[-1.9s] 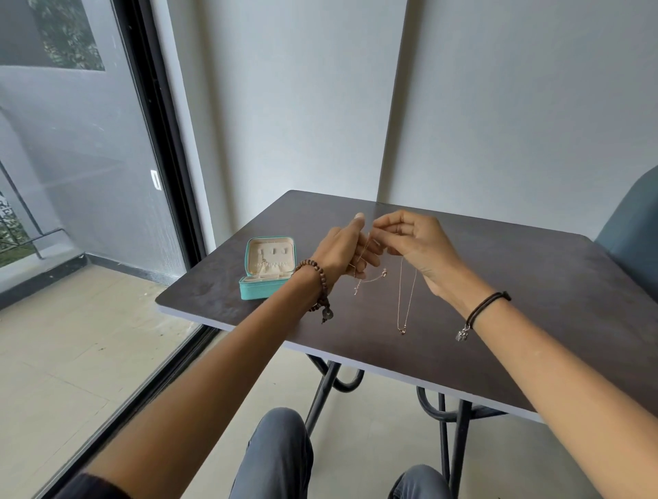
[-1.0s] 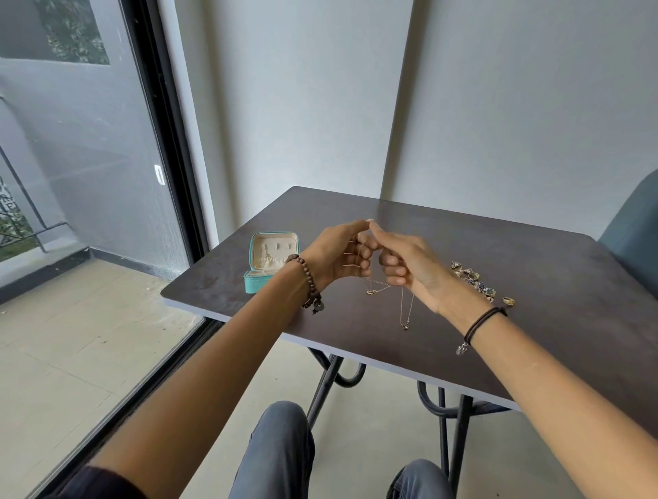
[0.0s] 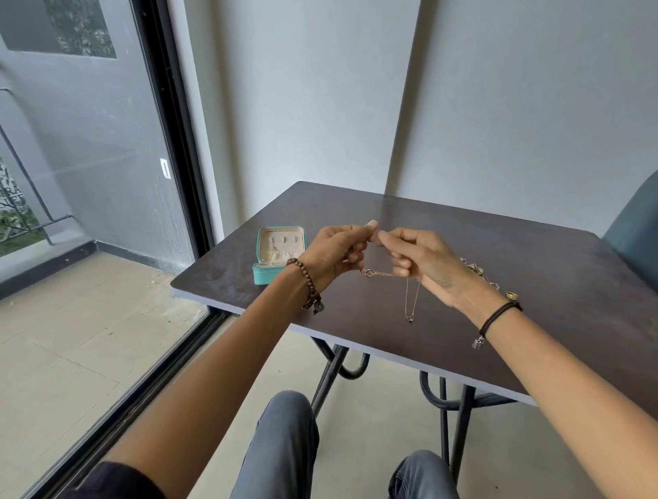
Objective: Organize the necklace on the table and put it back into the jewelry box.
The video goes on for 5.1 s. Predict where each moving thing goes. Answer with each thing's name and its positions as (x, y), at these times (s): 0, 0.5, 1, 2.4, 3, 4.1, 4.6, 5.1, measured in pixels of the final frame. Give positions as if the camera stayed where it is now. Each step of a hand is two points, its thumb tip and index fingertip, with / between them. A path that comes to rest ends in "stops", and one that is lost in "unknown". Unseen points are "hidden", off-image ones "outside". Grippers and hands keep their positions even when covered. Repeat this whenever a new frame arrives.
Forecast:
rose gold pendant necklace: (372, 270) (367, 253) (329, 231) (302, 256) stops
teal jewelry box: (279, 259) (279, 259) (279, 259) (295, 272) stops
left hand: (377, 226)/(375, 240) (348, 219)/(346, 225) (255, 232)/(250, 229) (278, 230)/(283, 238) stops
right hand: (381, 236)/(372, 246) (362, 213)/(360, 225) (328, 188)/(327, 199) (299, 223)/(299, 230) (309, 230)/(310, 231) (302, 219)/(304, 224) (299, 221)/(308, 222) (304, 247)/(311, 241)

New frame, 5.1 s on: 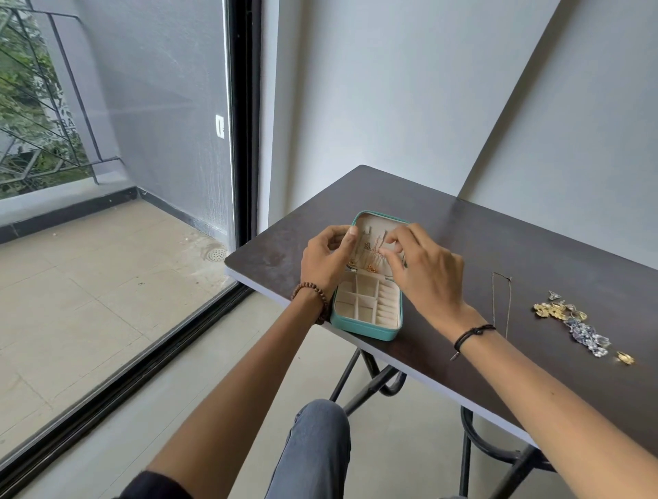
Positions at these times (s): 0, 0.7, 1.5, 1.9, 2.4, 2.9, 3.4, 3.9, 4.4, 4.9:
thin gold necklace with dark pendant: (501, 309) (501, 309) (501, 309) (501, 309) (512, 329) (532, 334) (558, 355) (554, 343) (583, 309) (580, 294)
teal jewelry box: (370, 280) (382, 272) stops
left hand: (359, 226)/(358, 234) (363, 238)/(372, 231) (486, 265)/(487, 269) (504, 271)/(488, 266) (499, 270)/(491, 258) (507, 261)/(508, 269) (510, 233)/(512, 241) (512, 214)/(504, 214) (479, 193)/(476, 192) (482, 193)/(474, 187)
right hand: (385, 249)/(395, 244) (387, 280)/(398, 277) (502, 284)/(505, 285) (508, 279)/(519, 292) (514, 277)/(522, 282) (527, 272)/(526, 274) (551, 270)/(548, 268) (577, 280)/(567, 276) (595, 297)/(578, 289) (582, 279)/(579, 272)

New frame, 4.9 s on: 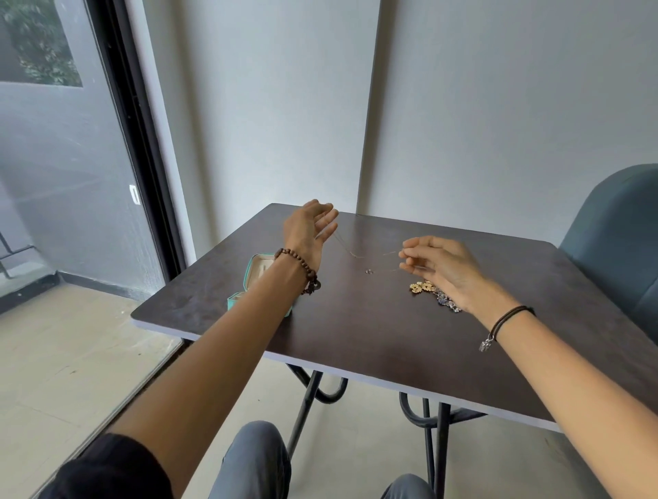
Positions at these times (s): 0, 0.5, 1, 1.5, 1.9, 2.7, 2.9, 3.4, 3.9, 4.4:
thin gold necklace with dark pendant: (368, 264) (374, 274) (369, 278) (379, 276) (365, 257) (330, 265) (333, 267) (292, 262) (281, 265) (280, 265)
teal jewelry box: (255, 285) (255, 285) (255, 285) (255, 285) (255, 285) (255, 285) (255, 285) (255, 285) (264, 290) (270, 293)
left hand: (324, 209)/(323, 205) (370, 217)/(378, 230) (374, 204)/(379, 226) (366, 211)/(370, 226) (367, 230)/(368, 249) (337, 233)/(329, 251) (311, 231)/(314, 244) (238, 257)/(238, 261) (249, 264)/(254, 272) (255, 261)/(257, 261)
right hand: (407, 255)/(404, 250) (372, 240)/(370, 230) (384, 234)/(382, 232) (377, 227)/(368, 245) (388, 221)/(393, 233) (344, 222)/(342, 231) (327, 222)/(326, 231) (296, 220)/(295, 226) (285, 223)/(284, 230) (284, 222)/(282, 229)

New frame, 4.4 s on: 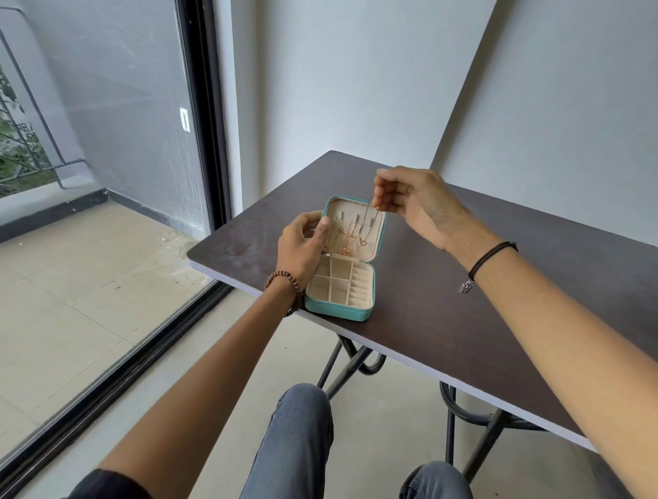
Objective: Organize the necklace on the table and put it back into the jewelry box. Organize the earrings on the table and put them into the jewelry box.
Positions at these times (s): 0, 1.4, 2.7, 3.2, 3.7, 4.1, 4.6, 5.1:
thin gold necklace with dark pendant: (366, 229) (366, 241) stops
chunky gold ring: hidden (580, 317) (580, 317) (580, 317) (580, 317) (580, 317) (582, 307) (585, 296)
left hand: (326, 217)/(326, 218) (324, 219)/(326, 217) (325, 219)/(327, 217) (316, 223)/(311, 212) (355, 228)/(367, 229) (475, 254)/(484, 254) (579, 304)/(585, 295) (589, 306)/(587, 305)
right hand: (377, 176)/(375, 186) (373, 213)/(382, 215) (375, 245)/(380, 244) (368, 261)/(375, 268) (391, 247)/(395, 260) (479, 266)/(483, 270) (583, 319)/(594, 308) (593, 324)/(590, 316)

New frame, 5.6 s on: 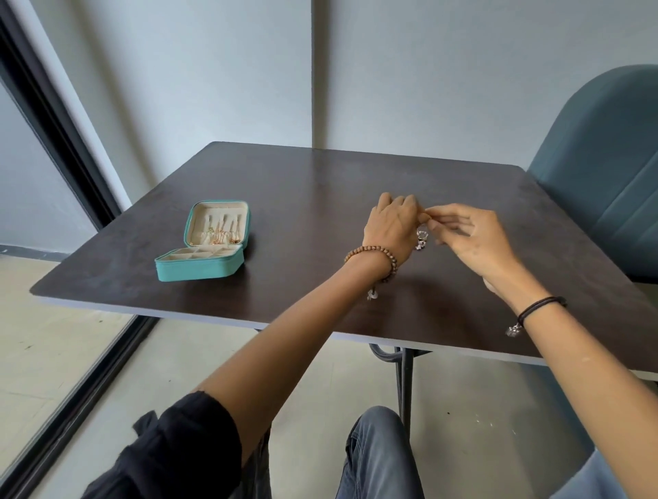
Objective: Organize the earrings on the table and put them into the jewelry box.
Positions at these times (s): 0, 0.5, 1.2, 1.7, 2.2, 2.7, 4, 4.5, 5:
chunky gold ring: (424, 211) (334, 214) (230, 229) (218, 255) (215, 253) (215, 257) stops
left hand: (420, 211)/(416, 211) (331, 210)/(335, 209) (199, 248)/(191, 229) (206, 267)/(189, 244) (206, 267)/(186, 243) (209, 266)/(185, 242) (207, 266)/(183, 242) (202, 265)/(184, 249) (231, 228)/(231, 229)
right hand: (426, 223)/(424, 215) (338, 222)/(339, 213) (240, 237)/(240, 228) (225, 255)/(226, 250) (225, 256)/(225, 250) (225, 261)/(228, 254) (227, 262)/(224, 259) (235, 264)/(231, 258) (261, 252)/(260, 250)

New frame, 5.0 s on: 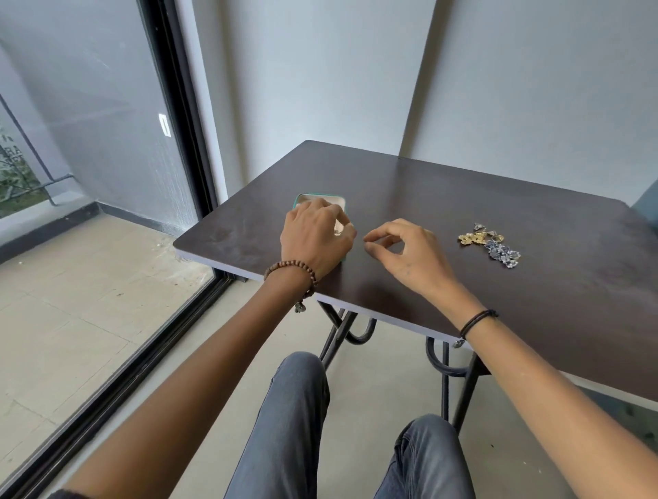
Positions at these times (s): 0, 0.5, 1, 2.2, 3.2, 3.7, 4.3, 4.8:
teal jewelry box: (324, 216) (324, 216) (324, 216) (324, 216) (314, 235) stops
small gold ring: hidden hidden hidden (438, 218) (334, 242) (331, 245) (327, 253) (328, 255)
left hand: (350, 220)/(346, 221) (459, 229)/(451, 231) (502, 227)/(501, 220) (435, 215)/(431, 212) (324, 259)/(304, 227) stops
right hand: (369, 246)/(368, 244) (463, 247)/(461, 245) (507, 234)/(509, 234) (437, 222)/(443, 218) (337, 246)/(336, 239) (335, 247)/(334, 240) (334, 255)/(332, 249) (336, 259)/(329, 251)

